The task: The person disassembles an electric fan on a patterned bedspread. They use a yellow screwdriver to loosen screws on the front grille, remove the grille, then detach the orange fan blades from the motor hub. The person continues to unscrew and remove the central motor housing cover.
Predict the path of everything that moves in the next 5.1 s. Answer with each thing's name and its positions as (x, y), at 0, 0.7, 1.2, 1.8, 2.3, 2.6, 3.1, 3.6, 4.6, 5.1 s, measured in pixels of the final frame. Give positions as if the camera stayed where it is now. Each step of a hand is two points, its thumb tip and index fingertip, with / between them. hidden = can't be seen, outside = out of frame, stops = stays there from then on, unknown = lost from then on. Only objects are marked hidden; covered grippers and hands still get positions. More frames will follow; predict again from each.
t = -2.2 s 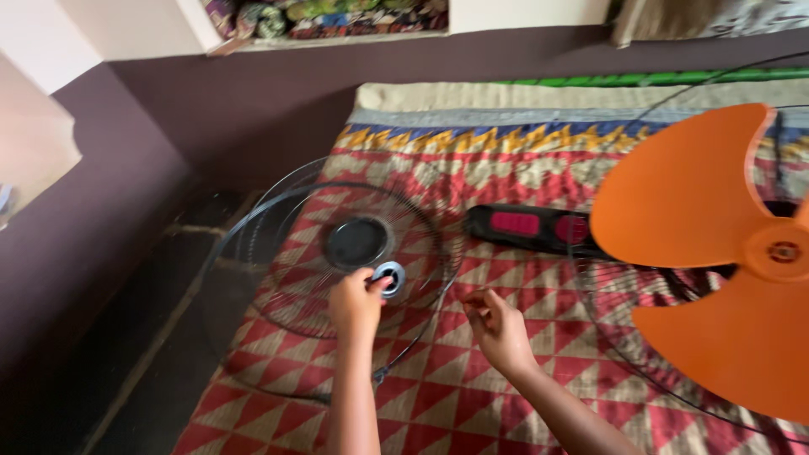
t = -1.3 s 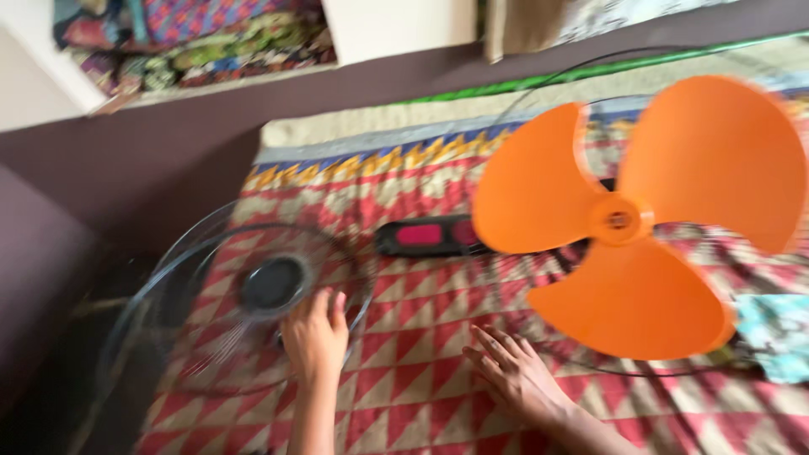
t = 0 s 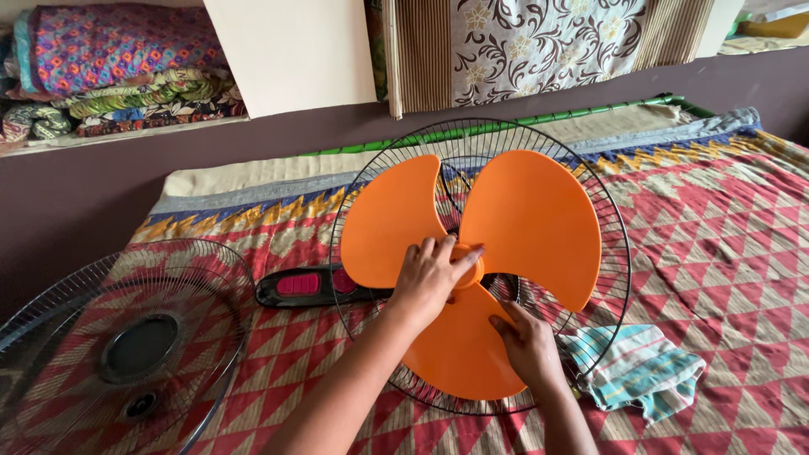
orange fan blades: (465, 265) (458, 268) (459, 268) (455, 266) (378, 294) (284, 345) (117, 379) (126, 371) (139, 365) (139, 365)
left hand: (445, 283)/(479, 245) (459, 300)/(483, 238) (452, 295)/(483, 245) (448, 295)/(478, 240) (378, 327)/(386, 265) (287, 378)/(276, 313) (129, 398)/(91, 361) (139, 376)/(98, 365) (373, 352)/(367, 327) (477, 270)/(478, 257)
right hand: (493, 319)/(499, 304) (535, 305)/(549, 291) (532, 301)/(536, 294) (533, 296)/(540, 289) (489, 321)/(493, 306) (420, 368)/(418, 358) (255, 427)/(272, 365) outside/(230, 423) (369, 453)/(358, 436) (431, 368)/(436, 361)

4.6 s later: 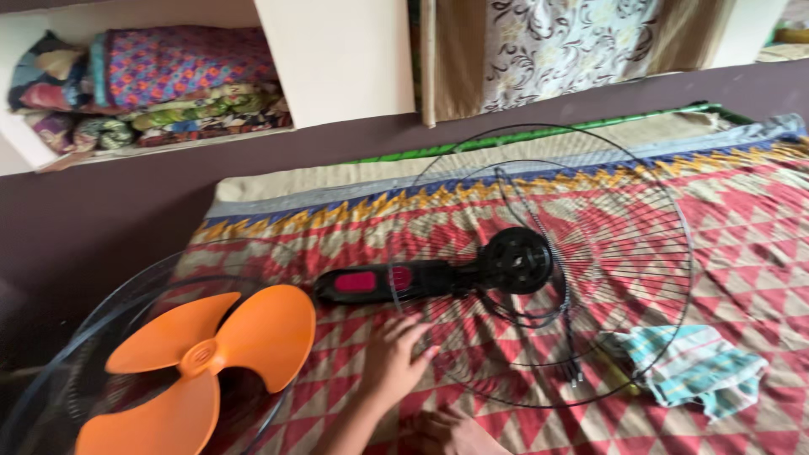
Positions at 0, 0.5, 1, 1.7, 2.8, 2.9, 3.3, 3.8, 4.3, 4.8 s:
black fan body with rear grille: (516, 262) (516, 262) (518, 268) (513, 270) (527, 272) (529, 271) (530, 272) (538, 276) (529, 277) (518, 299)
left hand: (435, 346)/(428, 322) (532, 268)/(533, 256) (534, 263)/(515, 267) (527, 287)/(499, 252) (498, 297)/(491, 288) (486, 292)/(487, 284) (404, 258)/(379, 249) (400, 264)/(409, 267) (401, 265)/(410, 269) (396, 267)/(402, 278)
right hand: (426, 446)/(415, 430) (486, 365)/(490, 358) (480, 363)/(485, 357) (478, 361)/(485, 356) (504, 318)/(510, 301) (501, 315)/(504, 290) (496, 309)/(499, 274) (520, 319)/(519, 302) (680, 311)/(674, 305) (675, 321)/(641, 311)

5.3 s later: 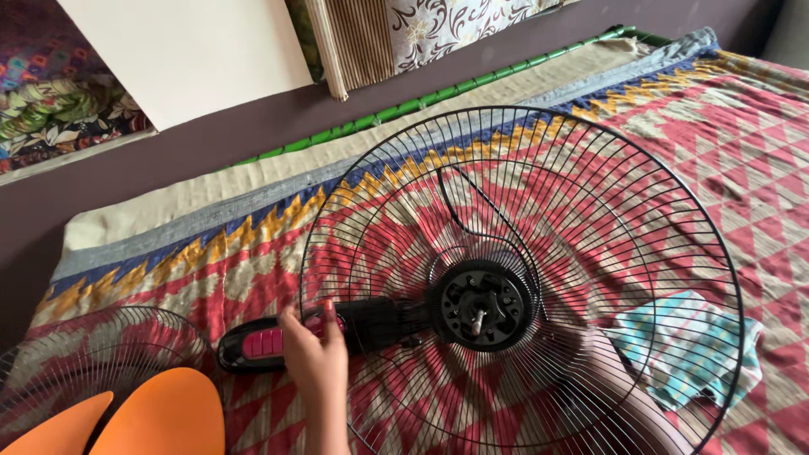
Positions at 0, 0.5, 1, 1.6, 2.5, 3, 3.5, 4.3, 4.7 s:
yellow screwdriver: hidden hidden hidden hidden hidden (611, 340) (561, 341) (575, 330) (572, 338)
left hand: (329, 305)/(294, 301) (436, 311)/(422, 282) (467, 332)/(449, 280) (474, 340)/(444, 281) (470, 379)/(450, 277) (470, 364)/(459, 284) (468, 361)/(457, 282) (459, 322)/(455, 297) (471, 327)/(470, 305)
right hand: (573, 294)/(551, 284) (534, 294)/(521, 283) (565, 303)/(552, 289) (604, 325)/(591, 309) (763, 333)/(754, 322) (619, 348)/(628, 317) (560, 354)/(566, 328) (572, 344)/(586, 322) (561, 346)/(573, 324)

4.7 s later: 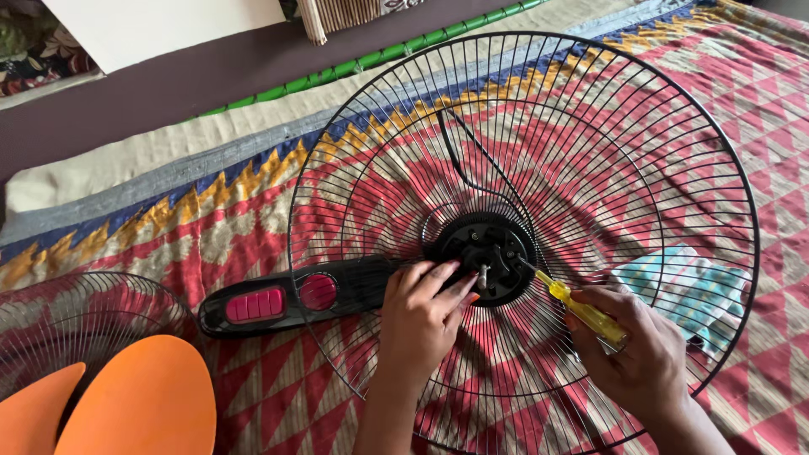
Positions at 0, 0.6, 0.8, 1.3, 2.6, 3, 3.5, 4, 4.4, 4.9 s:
black fan body with rear grille: (485, 259) (485, 256) (484, 256) (483, 257) (489, 254) (494, 262) (496, 263) (506, 264) (499, 264) (506, 261)
yellow screwdriver: (575, 305) (546, 306) (544, 309) (548, 307) (544, 328) (532, 329) (533, 358) (543, 345) (554, 359) (534, 311)
left hand: (473, 296)/(472, 274) (474, 296)/(472, 269) (461, 289)/(463, 271) (399, 264)/(397, 253) (310, 287)/(297, 282) (310, 286)/(301, 284) (308, 282)/(301, 283) (310, 278)/(310, 265) (304, 277)/(302, 263) (322, 270)/(319, 264)
right hand: (569, 315)/(584, 291) (544, 322)/(555, 295) (541, 322)/(553, 297) (547, 323)/(564, 295) (546, 326)/(554, 308) (531, 334)/(535, 311) (511, 344)/(510, 318) (517, 333)/(517, 311) (521, 344)/(522, 325) (511, 309)/(537, 265)

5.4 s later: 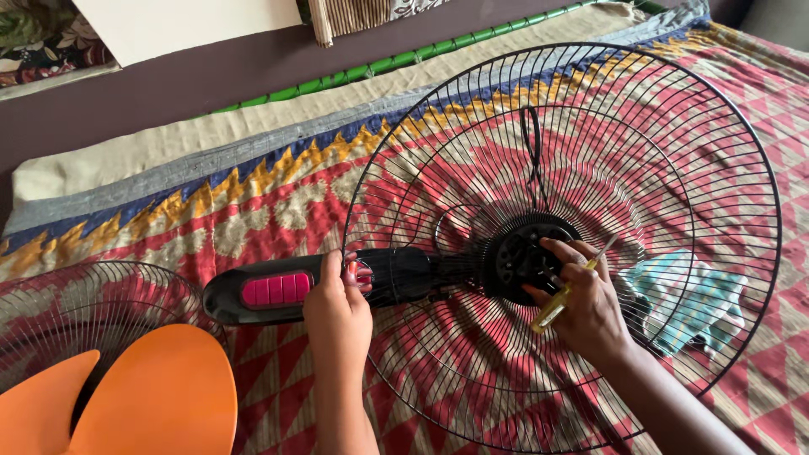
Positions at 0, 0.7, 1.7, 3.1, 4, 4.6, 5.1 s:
yellow screwdriver: (566, 292) (585, 352) (555, 375) (506, 433) stops
left hand: (349, 270)/(349, 252) (349, 265)/(344, 265) (358, 259)/(346, 254) (510, 280)/(522, 261) (511, 274)/(494, 251) (504, 278)/(497, 266) (516, 288)/(497, 244)
right hand: (528, 291)/(563, 271) (550, 345)/(563, 295) (550, 375)/(544, 361) (569, 276)/(551, 240) (553, 269)/(536, 240) (552, 272)/(538, 239) (543, 294)/(526, 227)

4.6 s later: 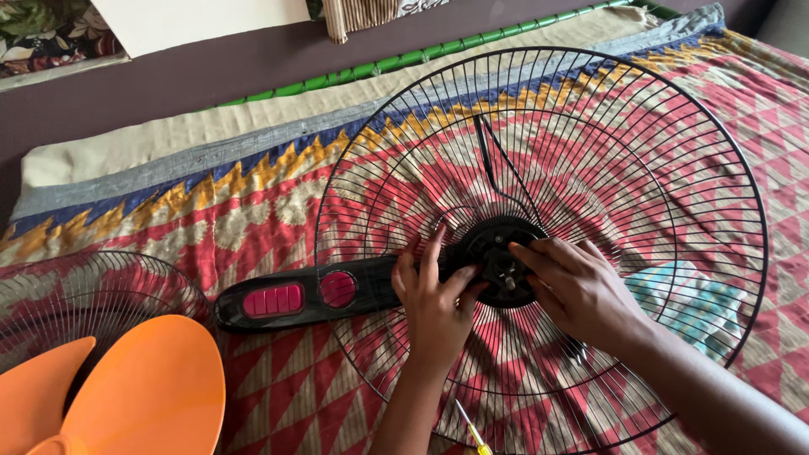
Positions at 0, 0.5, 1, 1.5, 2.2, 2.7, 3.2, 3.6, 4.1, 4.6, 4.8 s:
left hand: (482, 284)/(475, 271) (493, 294)/(476, 250) (507, 316)/(463, 238) (503, 322)/(478, 251) (501, 324)/(456, 251) (502, 321)/(456, 266) (502, 324)/(456, 266) (505, 317)/(458, 264) (521, 306)/(461, 236) stops
right hand: (527, 281)/(515, 247) (517, 302)/(504, 234) (492, 300)/(515, 243) (494, 287)/(498, 236) (519, 288)/(485, 256) (513, 288)/(491, 246) (511, 288)/(493, 242) (524, 296)/(483, 242) (508, 292)/(493, 250) (503, 284)/(494, 241) (504, 290)/(493, 239)

